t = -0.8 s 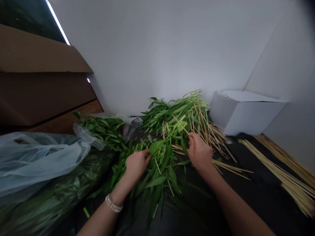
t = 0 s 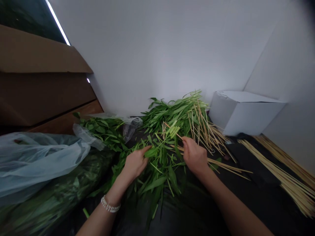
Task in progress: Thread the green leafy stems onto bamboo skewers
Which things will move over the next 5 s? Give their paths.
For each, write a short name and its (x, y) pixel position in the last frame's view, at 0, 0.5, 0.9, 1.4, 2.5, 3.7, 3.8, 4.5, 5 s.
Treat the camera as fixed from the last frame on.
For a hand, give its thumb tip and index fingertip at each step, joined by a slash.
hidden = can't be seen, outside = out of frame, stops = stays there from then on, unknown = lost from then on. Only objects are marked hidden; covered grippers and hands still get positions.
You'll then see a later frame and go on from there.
bamboo skewer with leafy stems: (175, 134) (175, 133) (175, 134) (176, 134) (156, 160) (161, 149) stops
green leafy stem: hidden hidden hidden (148, 150) (134, 154) (144, 151) (144, 151) (145, 151) (147, 152)
left hand: (147, 155)/(150, 148) (149, 153)/(154, 148) (152, 149)/(154, 148) (141, 140)/(143, 135) (136, 138)/(135, 137) (145, 142)/(143, 139) (145, 142)/(143, 139) (146, 143)/(145, 141) (148, 144)/(147, 143)
right hand: (185, 143)/(181, 139) (184, 143)/(180, 140) (184, 143)/(181, 139) (185, 145)/(180, 140) (167, 163)/(165, 165) (171, 155)/(166, 151) stops

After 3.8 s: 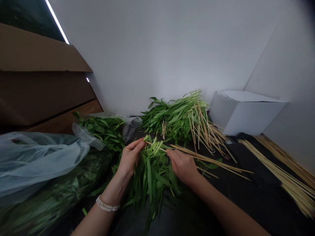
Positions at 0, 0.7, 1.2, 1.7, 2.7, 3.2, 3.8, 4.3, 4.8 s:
bamboo skewer with leafy stems: (161, 149) (161, 150) (161, 150) (161, 150) (172, 117) (151, 128) (149, 130) (163, 107) (163, 116)
left hand: (146, 142)/(143, 139) (146, 143)/(145, 141) (148, 144)/(147, 143) (150, 145)/(149, 143) (143, 142)/(146, 138) (163, 149)/(164, 144) (155, 133)/(156, 131) (163, 115)/(163, 118) (158, 128)/(158, 126)
right hand: (171, 155)/(166, 151) (171, 156)/(165, 152) (170, 157)/(165, 153) (170, 156)/(165, 152) (183, 141)/(179, 141) (173, 153)/(167, 150) (170, 160)/(165, 156) (187, 150)/(182, 149) (188, 149)/(187, 150)

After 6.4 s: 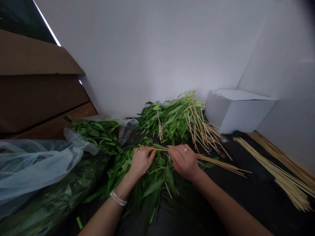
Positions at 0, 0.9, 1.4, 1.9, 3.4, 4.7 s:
bamboo skewer: (180, 154) (155, 184) (184, 159) (186, 159) (186, 159) (185, 149)
green leafy stem: (148, 156) (148, 149) (148, 152) (147, 151) (147, 151) (169, 152)
left hand: (155, 151)/(157, 151) (154, 146)/(154, 146) (150, 144)/(150, 140) (149, 143)/(149, 141) (149, 143)/(149, 141) (154, 150)/(153, 150)
right hand: (172, 154)/(167, 151) (155, 187)/(152, 185) (170, 155)/(164, 148) (171, 154)/(165, 147) (172, 153)/(166, 148) (178, 147)/(173, 144)

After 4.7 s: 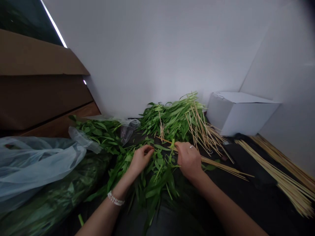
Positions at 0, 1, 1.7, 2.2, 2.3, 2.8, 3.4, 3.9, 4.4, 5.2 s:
bamboo skewer: (186, 150) (186, 155) (185, 156) (187, 158) (187, 158) (188, 160) (186, 162) (187, 160) (187, 157) (186, 153)
green leafy stem: (171, 152) (165, 154) (165, 154) (164, 154) (164, 155) (164, 156) (163, 157) (165, 155) (167, 153) (171, 152)
green leafy stem: hidden (146, 155) (147, 148) (149, 149) (149, 149) (150, 150) (152, 152) (159, 151) (161, 148) (165, 147)
left hand: (155, 150)/(155, 150) (154, 154)/(152, 154) (149, 142)/(149, 137) (150, 143)/(153, 139) (150, 143)/(152, 139) (152, 144)/(153, 143) (155, 147)/(157, 148) (155, 145)/(160, 147) (158, 154)/(155, 152) (143, 138)/(143, 138)
right hand: (180, 148)/(175, 145) (175, 151)/(171, 148) (175, 152)/(170, 148) (174, 153)/(169, 148) (174, 152)/(169, 148) (174, 154)/(167, 149) (173, 156)/(167, 151) (174, 154)/(168, 149) (176, 151)/(171, 148) (180, 152)/(174, 147)

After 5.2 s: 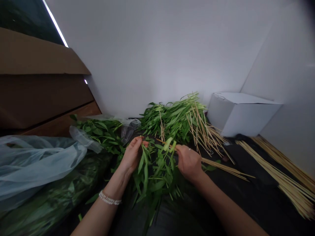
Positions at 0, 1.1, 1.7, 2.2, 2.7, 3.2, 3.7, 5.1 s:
bamboo skewer: (187, 154) (187, 158) (188, 160) (194, 146) (196, 145) (190, 149) (185, 155) (186, 157)
green leafy stem: (172, 153) (166, 156) (165, 157) (179, 146) (182, 144) (174, 149) (167, 154) (166, 155)
green leafy stem: (166, 147) (160, 152) (160, 153) (174, 142) (177, 140) (170, 144) (162, 151) (161, 152)
green leafy stem: (144, 154) (149, 154) (154, 155) (167, 145) (170, 143) (164, 147) (157, 153) (156, 154)
green leafy stem: hidden hidden hidden hidden (157, 178) (154, 151) (149, 148) (149, 152)
left hand: (144, 138)/(144, 138) (153, 145)/(154, 142) (157, 150)/(159, 148) (154, 146)/(158, 151) (158, 179)/(156, 177) (155, 148)/(154, 147) (153, 150)/(152, 143) (152, 146)/(152, 143)
right hand: (180, 152)/(174, 147) (175, 154)/(169, 150) (174, 156)/(167, 151) (187, 145)/(181, 142) (189, 144)/(184, 141) (183, 147)/(178, 144) (176, 152)/(171, 152) (175, 153)/(170, 150)

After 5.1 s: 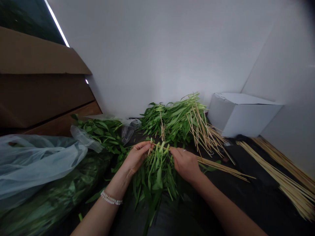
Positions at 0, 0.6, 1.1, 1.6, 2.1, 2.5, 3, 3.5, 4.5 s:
bamboo skewer: (186, 157) (186, 158) (185, 159) (194, 144) (194, 145) (192, 147) (191, 148) (191, 148) (185, 157)
green leafy stem: (166, 155) (165, 156) (164, 157) (179, 143) (178, 143) (177, 144) (176, 145) (175, 145) (166, 154)
green leafy stem: (161, 151) (160, 153) (160, 153) (175, 138) (174, 138) (173, 139) (172, 140) (171, 140) (161, 151)
green leafy stem: (149, 151) (150, 153) (152, 154) (167, 139) (166, 139) (165, 140) (164, 141) (164, 141) (154, 151)
green leafy stem: hidden hidden hidden hidden hidden hidden hidden (154, 160) (148, 153)
left hand: (152, 146)/(152, 143) (154, 148)/(153, 146) (156, 149)/(155, 148) (164, 159)/(169, 157) (166, 162)/(171, 163) (167, 168)/(169, 170) (157, 152)/(156, 151) (161, 159)/(163, 162) (152, 144)/(152, 142)
right hand: (175, 153)/(170, 150) (174, 155)/(169, 152) (174, 155)/(168, 153) (187, 143)/(183, 140) (186, 143)/(182, 140) (185, 144)/(181, 141) (184, 145)/(180, 141) (183, 145)/(179, 142) (175, 153)/(170, 150)

